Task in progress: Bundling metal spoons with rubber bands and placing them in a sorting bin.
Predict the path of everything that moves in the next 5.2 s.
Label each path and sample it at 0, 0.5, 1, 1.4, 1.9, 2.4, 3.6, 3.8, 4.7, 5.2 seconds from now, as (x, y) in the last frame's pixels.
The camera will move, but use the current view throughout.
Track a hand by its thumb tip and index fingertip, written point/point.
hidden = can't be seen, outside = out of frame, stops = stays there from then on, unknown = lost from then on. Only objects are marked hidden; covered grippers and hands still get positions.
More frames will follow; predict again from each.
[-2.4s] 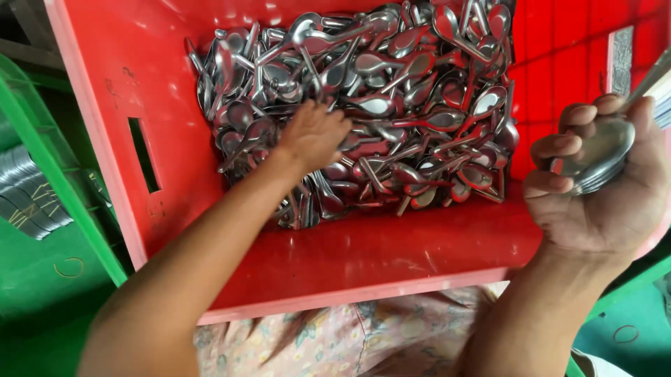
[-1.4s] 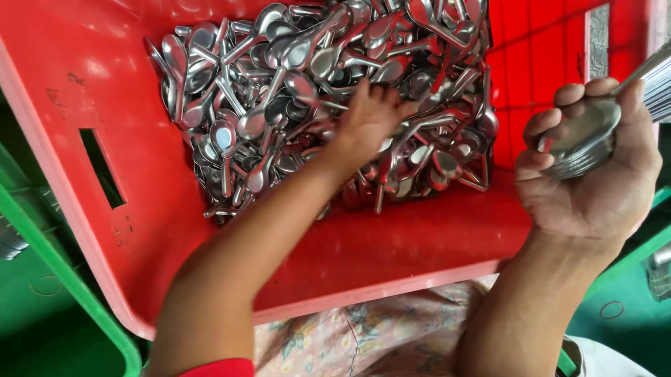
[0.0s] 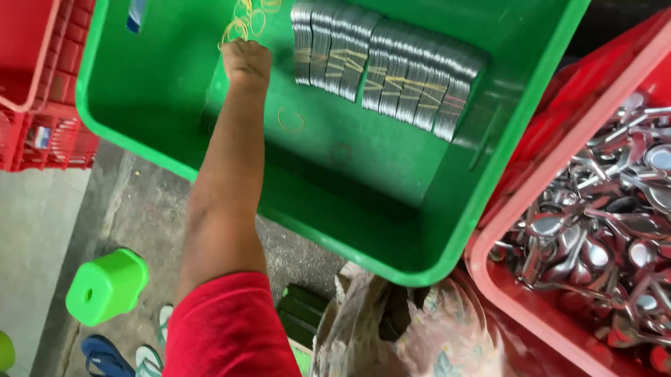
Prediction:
yellow rubber band: hidden (262, 40) hidden hidden hidden hidden outside outside outside outside
left hand: (254, 69)/(250, 60) (253, 51)/(248, 51) (339, 23)/(321, 18) outside outside outside outside outside outside outside

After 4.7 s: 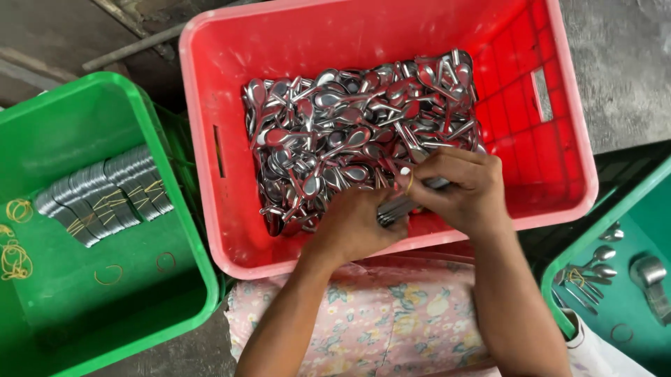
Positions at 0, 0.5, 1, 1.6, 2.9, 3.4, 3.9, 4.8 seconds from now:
stack of metal spoons: (407, 201) (394, 193) (347, 176) (301, 170) (293, 198) (333, 185) (342, 210) (21, 252)
yellow rubber band: (407, 182) (397, 200) (389, 189) (336, 204) (333, 189) (364, 175) (366, 192) (64, 243)
left hand: (402, 230)/(395, 208) (392, 225)/(391, 209) (348, 188)/(368, 197) (300, 168)/(310, 197) (297, 180)/(331, 192) (334, 206)/(317, 221) (350, 231)/(349, 204) (12, 222)/(27, 201)
right hand: (403, 176)/(415, 183) (441, 194)/(414, 194) (464, 150)/(451, 98) (401, 250)/(405, 257) (423, 207)/(394, 198) (404, 146)/(380, 110) (395, 197)/(376, 176) (89, 305)/(21, 258)

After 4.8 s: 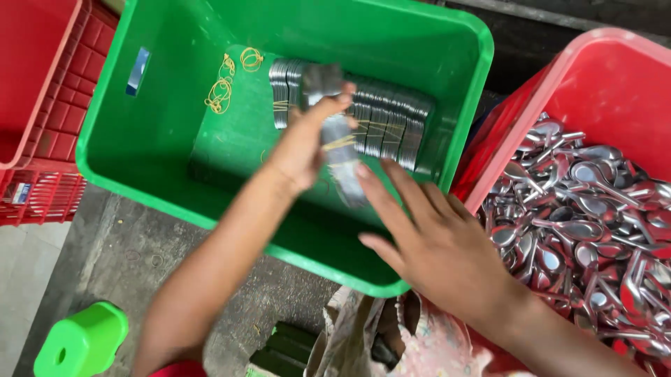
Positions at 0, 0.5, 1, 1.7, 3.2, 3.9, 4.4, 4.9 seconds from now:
stack of metal spoons: (335, 136) (241, 94) (283, 79) (332, 98) stops
yellow rubber band: (339, 143) (242, 101) hidden hidden hidden hidden hidden hidden
left hand: (334, 99)/(343, 86) (239, 53)/(240, 79) (286, 73)/(277, 77) (524, 156)/(545, 120) outside (570, 255)/(562, 250) (658, 216)/(639, 215) outside/(656, 225)

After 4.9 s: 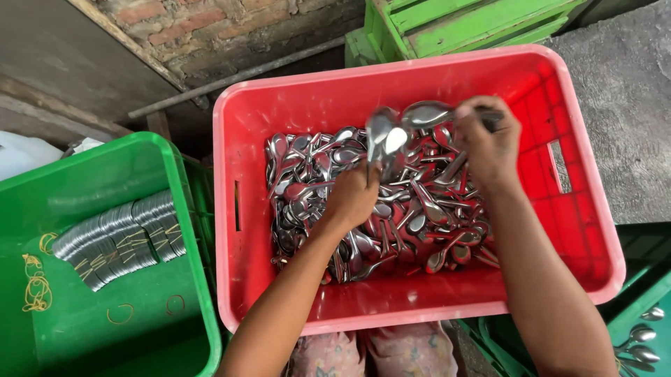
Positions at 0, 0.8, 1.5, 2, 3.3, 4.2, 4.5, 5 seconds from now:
stack of metal spoons: (477, 126) (415, 163) (431, 150) (465, 141) (483, 142) (451, 145) (508, 129) (491, 137)
small bunch of metal spoons: (382, 141) (367, 127) (348, 117) (385, 126) (405, 134) (425, 148) hidden hidden
left hand: (381, 168)/(377, 179) (388, 158)/(386, 153) (356, 141)/(365, 139) (376, 150)/(377, 158) (396, 162)/(412, 186) (424, 163)/(421, 169) (419, 165)/(432, 159) (423, 209)/(425, 208)
right hand: (457, 109)/(462, 107) (400, 150)/(398, 138) (435, 156)/(432, 144) (469, 129)/(468, 124) (501, 110)/(502, 101) (433, 141)/(438, 123) (518, 101)/(531, 84) (483, 109)/(486, 108)

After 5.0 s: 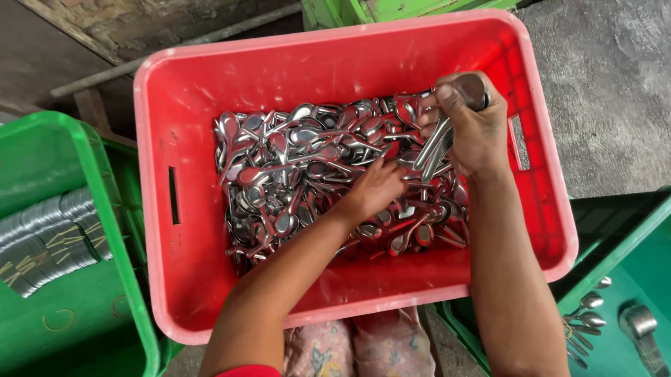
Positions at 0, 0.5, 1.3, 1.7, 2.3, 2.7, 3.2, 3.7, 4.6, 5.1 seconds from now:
stack of metal spoons: (451, 117) (377, 156) (391, 147) (415, 140) (406, 148) (393, 152) (392, 145) (401, 143) (398, 157) (408, 134)
left hand: (392, 193)/(394, 191) (354, 151)/(339, 162) (338, 138)/(345, 117) (346, 135)/(343, 140) (302, 194)/(304, 180) (285, 142)/(283, 140) (373, 204)/(366, 202) (356, 186)/(358, 190) (310, 146)/(303, 148) (316, 163)/(312, 137)
right hand: (441, 87)/(445, 85) (353, 142)/(364, 124) (386, 127)/(385, 115) (386, 136)/(396, 118) (391, 128)/(397, 118) (363, 147)/(374, 128) (378, 121)/(390, 112) (397, 119)/(403, 109) (374, 144)/(383, 139) (404, 126)/(411, 91)

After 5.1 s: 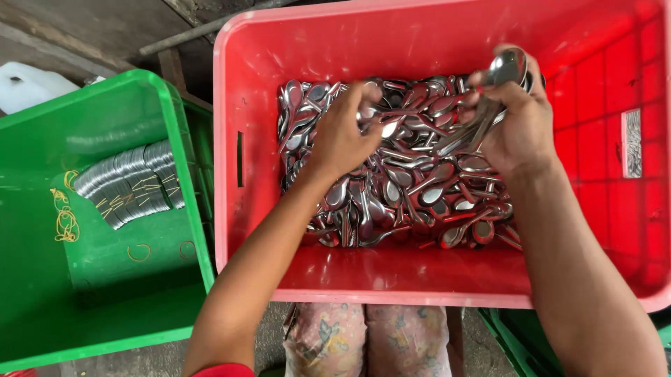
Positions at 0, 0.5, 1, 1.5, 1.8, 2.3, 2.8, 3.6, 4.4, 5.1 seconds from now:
stack of metal spoons: (490, 99) (482, 119) (452, 136) (435, 143) (464, 121) (484, 106) (495, 97) (499, 106) (489, 120) (506, 111)
left hand: (379, 124)/(378, 95) (351, 145)/(351, 141) (372, 112)/(385, 96) (410, 140)/(413, 135) (363, 131)/(366, 113) (369, 112)/(364, 128) (384, 128)/(394, 118) (404, 120)/(409, 147) (371, 105)/(385, 85) (365, 177)/(370, 172)
right hand: (487, 89)/(503, 48) (448, 117)/(460, 99) (445, 128)/(437, 91) (408, 154)/(420, 117) (448, 119)/(450, 85) (479, 81)/(492, 58) (503, 81)/(510, 54) (518, 80)/(536, 52) (467, 96)/(484, 80) (500, 75)/(518, 62)

